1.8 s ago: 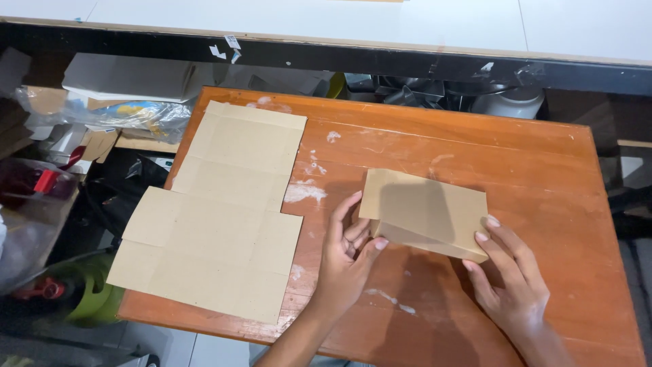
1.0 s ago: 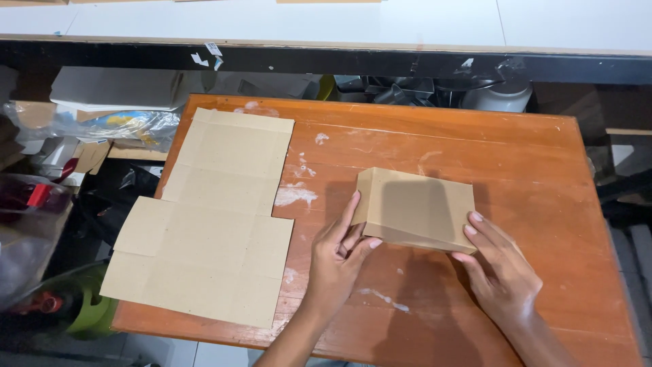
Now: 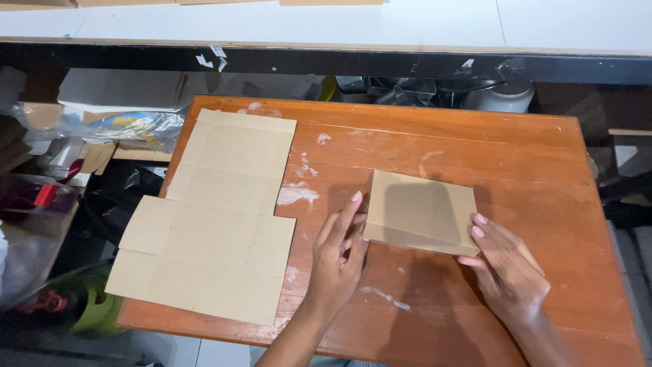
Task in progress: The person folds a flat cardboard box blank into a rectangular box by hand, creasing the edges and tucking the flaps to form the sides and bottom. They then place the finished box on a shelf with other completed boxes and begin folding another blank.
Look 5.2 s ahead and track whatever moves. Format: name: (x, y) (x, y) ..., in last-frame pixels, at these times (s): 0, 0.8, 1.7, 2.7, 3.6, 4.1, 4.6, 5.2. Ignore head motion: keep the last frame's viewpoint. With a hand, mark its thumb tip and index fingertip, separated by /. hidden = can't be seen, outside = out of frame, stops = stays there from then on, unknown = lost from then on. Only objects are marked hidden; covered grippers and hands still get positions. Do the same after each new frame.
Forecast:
folded brown cardboard box: (421, 211) (420, 211) (421, 211) (417, 211) (411, 208) (417, 203) (421, 193) (413, 192)
left hand: (358, 236)/(358, 198) (358, 235)/(378, 217) (357, 240)/(382, 221) (351, 241)/(376, 219) (356, 245)/(363, 215) (367, 236)/(360, 232) (370, 225)/(348, 214) (382, 234)/(394, 155)
right hand: (461, 255)/(476, 231) (478, 257)/(483, 235) (459, 249)/(474, 238) (455, 247)/(469, 236) (455, 246)/(463, 232) (458, 243)/(467, 227) (452, 250)/(463, 161) (445, 246)/(441, 167)

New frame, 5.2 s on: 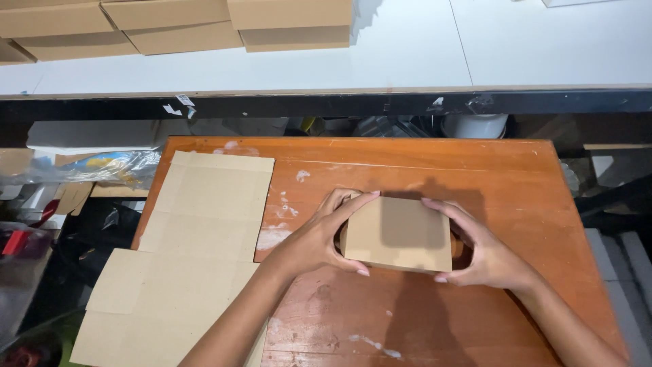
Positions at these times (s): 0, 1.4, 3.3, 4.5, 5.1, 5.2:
folded brown cardboard box: (397, 233) (363, 264) hidden hidden hidden hidden
flat brown cardboard box blank: (188, 255) (188, 255) (209, 253) (196, 254) (186, 287) (187, 288)
left hand: (367, 285)/(375, 197) (320, 337)/(320, 204) (138, 307)/(119, 287) (126, 305)/(71, 292) (65, 334)/(69, 341) (65, 338)/(70, 345)
right hand: (435, 288)/(425, 204) (402, 297)/(394, 221) unknown

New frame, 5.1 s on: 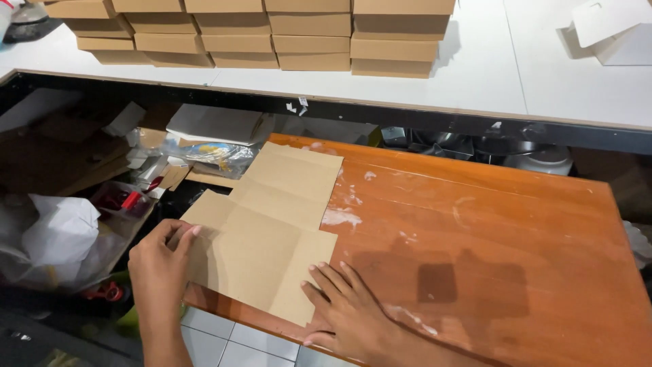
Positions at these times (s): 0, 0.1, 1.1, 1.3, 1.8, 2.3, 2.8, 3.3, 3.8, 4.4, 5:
flat brown cardboard box blank: (271, 224) (272, 224) (441, 252) (447, 251) (448, 248) (446, 245) (429, 254) (431, 252) (429, 254) (432, 266) (437, 262)
left hand: (196, 229)/(195, 237) (198, 230)/(197, 237) (398, 304)/(385, 301) (398, 289)/(410, 258) (408, 296)/(423, 267) (407, 298)/(422, 268) (393, 312)/(407, 278) (394, 309)/(406, 278) (390, 307)/(406, 279) (392, 314)/(405, 286) (393, 316)/(407, 288)
right hand: (300, 344)/(304, 284) (302, 340)/(310, 288) (460, 310)/(479, 313) (464, 301)/(460, 271) (450, 314)/(468, 251) (439, 318)/(460, 250) (467, 326)/(494, 262) (394, 324)/(412, 250) (469, 334)/(503, 262) (474, 343)/(490, 253) (421, 334)/(435, 260)

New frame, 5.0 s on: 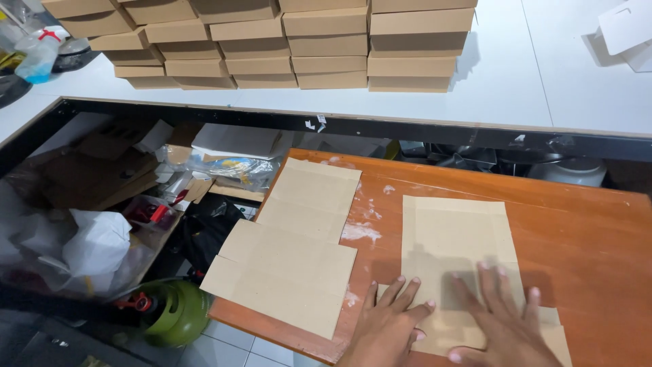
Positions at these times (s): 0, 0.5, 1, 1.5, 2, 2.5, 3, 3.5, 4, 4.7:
flat brown cardboard box blank: (461, 280) (452, 275) (457, 280) (445, 268) (442, 265) (449, 259) (458, 266) (464, 268) stops
left hand: (415, 336)/(429, 307) (415, 329)/(427, 300) (426, 227)/(426, 190) (414, 222)/(427, 205) (423, 265)/(446, 258) (420, 234)/(442, 209) (430, 306)/(456, 252) (428, 312)/(464, 257) stops
right hand: (445, 356)/(458, 277) (439, 352)/(444, 264) (471, 235)/(478, 203) (483, 355)/(447, 287) (472, 313)/(488, 305) (473, 265)/(467, 215) (471, 315)/(503, 257) (440, 303)/(477, 253) (432, 299)/(466, 251) (441, 311)/(476, 256)

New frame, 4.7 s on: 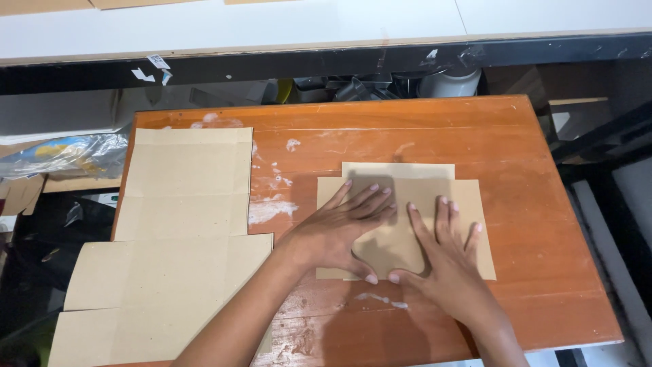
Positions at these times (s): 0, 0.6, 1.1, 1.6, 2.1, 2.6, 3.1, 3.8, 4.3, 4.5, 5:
flat brown cardboard box blank: (402, 222) (393, 226) (396, 239) (407, 269) (402, 265) (388, 256) (391, 259) (395, 266) stops
left hand: (374, 283)/(397, 211) (352, 214)/(354, 174) (324, 167)/(343, 157) (348, 204)/(351, 157) (328, 184)/(343, 174) (311, 174)/(328, 173) (326, 173)/(331, 175) (334, 196)/(344, 188) (356, 216)/(344, 181) (354, 218)/(344, 180) (395, 216)/(386, 179)
right hand: (387, 274)/(409, 205) (417, 245)/(418, 177) (462, 271)/(457, 255) (489, 364)/(464, 361) (465, 318)/(450, 295) (451, 315)/(419, 314) (426, 333)/(397, 281) (374, 184)/(366, 182) (371, 197)/(367, 182) (392, 191)/(390, 174) (398, 193)/(391, 173)

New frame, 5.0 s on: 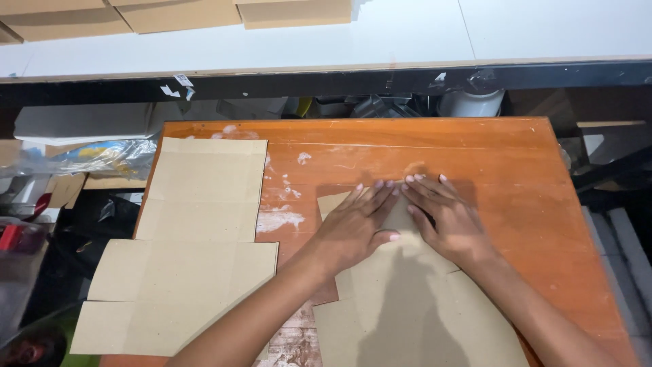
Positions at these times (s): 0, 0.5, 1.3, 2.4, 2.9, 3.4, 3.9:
flat brown cardboard box blank: (402, 283) (408, 288) (417, 299) (408, 292) (396, 285) (399, 294) (401, 289)
left hand: (401, 234)/(395, 195) (342, 240)/(340, 209) (384, 311)/(378, 270) (384, 282)/(366, 209) (385, 282)/(364, 208) (424, 278)/(404, 212) (385, 276)/(372, 224)
right hand: (406, 210)/(401, 189) (409, 206)/(405, 192) (432, 208)/(430, 212) (370, 267)/(366, 221) (411, 247)/(411, 207) stops

